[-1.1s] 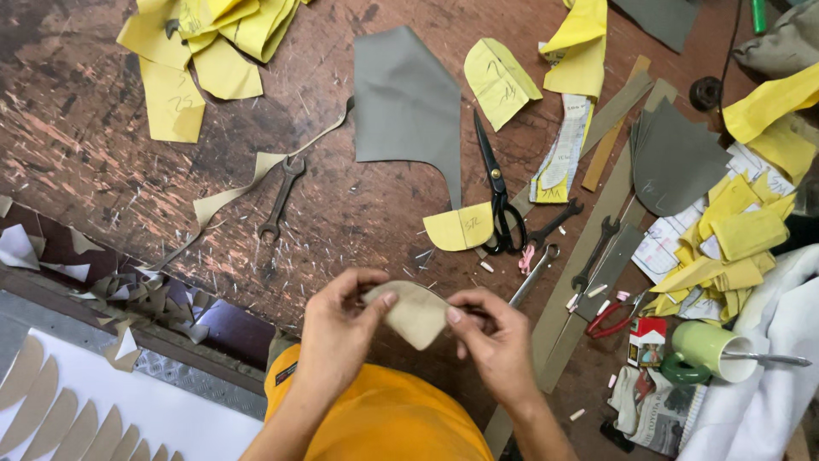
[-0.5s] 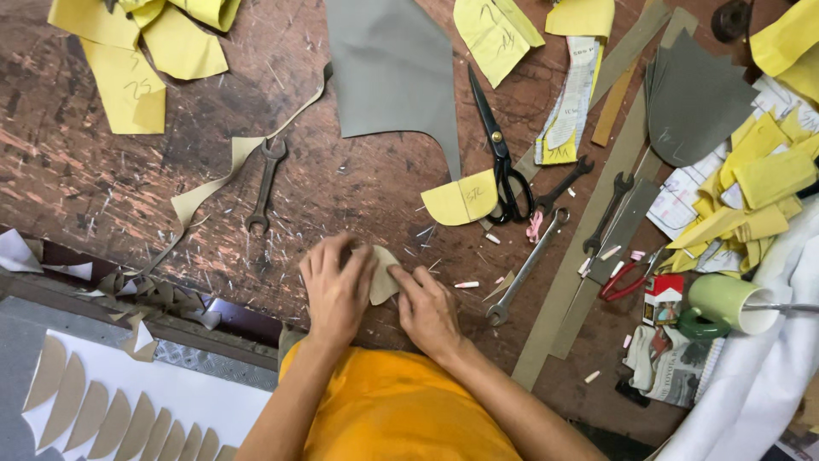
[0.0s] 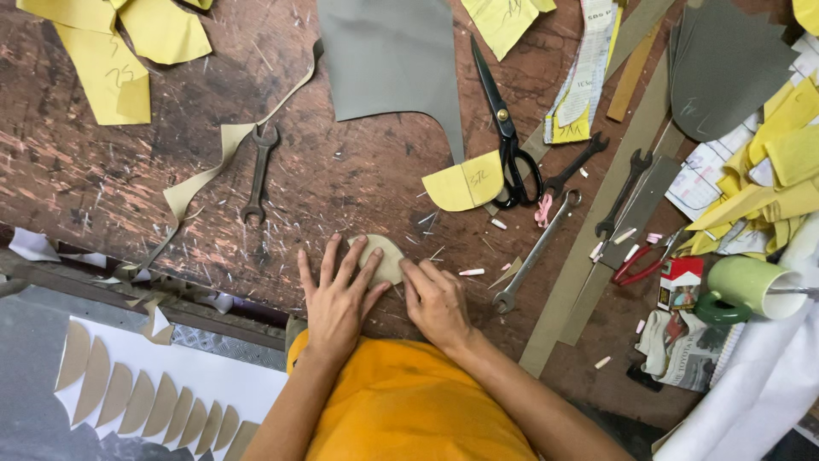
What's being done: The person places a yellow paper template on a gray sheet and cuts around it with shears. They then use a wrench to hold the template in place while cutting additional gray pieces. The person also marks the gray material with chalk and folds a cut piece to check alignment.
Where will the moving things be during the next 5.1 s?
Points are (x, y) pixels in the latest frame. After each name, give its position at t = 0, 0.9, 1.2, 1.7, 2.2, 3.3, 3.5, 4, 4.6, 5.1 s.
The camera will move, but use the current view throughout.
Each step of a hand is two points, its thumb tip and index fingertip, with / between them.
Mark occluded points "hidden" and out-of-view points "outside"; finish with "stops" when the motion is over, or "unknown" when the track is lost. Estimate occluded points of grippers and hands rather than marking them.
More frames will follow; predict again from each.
large black shears: (504, 128) (504, 128) (504, 128) (504, 128) (504, 128) (504, 128) (504, 128) (504, 125) (521, 237) (464, 335)
left hand: (387, 284)/(378, 251) (385, 283)/(375, 245) (383, 282)/(364, 247) (381, 282)/(362, 245) (375, 292)/(387, 260) (370, 288)/(391, 255) (370, 287)/(391, 255) (372, 292)/(393, 257) stops
right hand: (406, 278)/(401, 261) (411, 278)/(399, 256) (409, 277)/(398, 256) (407, 277)/(399, 256) (409, 276)/(402, 256) (511, 214)/(518, 194) (516, 206)/(541, 167) (509, 185)/(526, 162) (558, 304)/(540, 295) (508, 381)/(488, 373)

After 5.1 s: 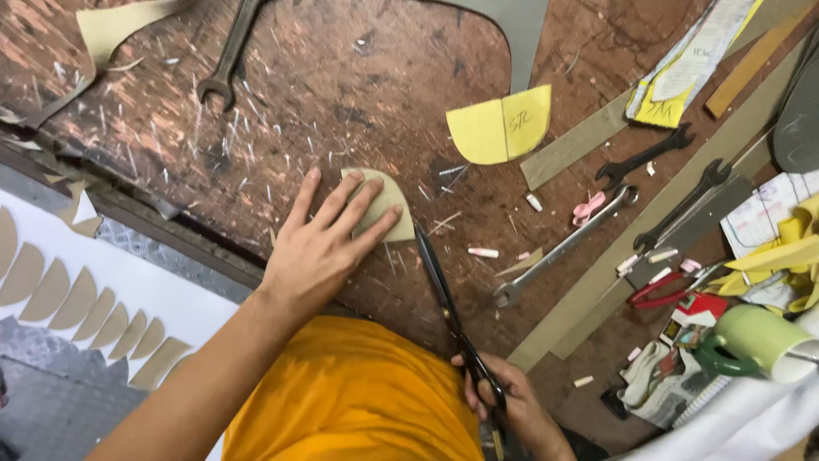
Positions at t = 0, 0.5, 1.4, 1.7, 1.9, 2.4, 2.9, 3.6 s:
large black shears: (452, 320) (443, 317) (436, 311) (441, 311) (438, 305) (439, 292) (446, 286) (453, 272)
right hand: (481, 378)/(457, 361) (463, 366)/(441, 345) (446, 367)/(437, 339) (456, 366)/(443, 342) (454, 364)/(444, 339) (459, 356)/(449, 326) (469, 345)/(457, 322) (487, 331)/(473, 309)

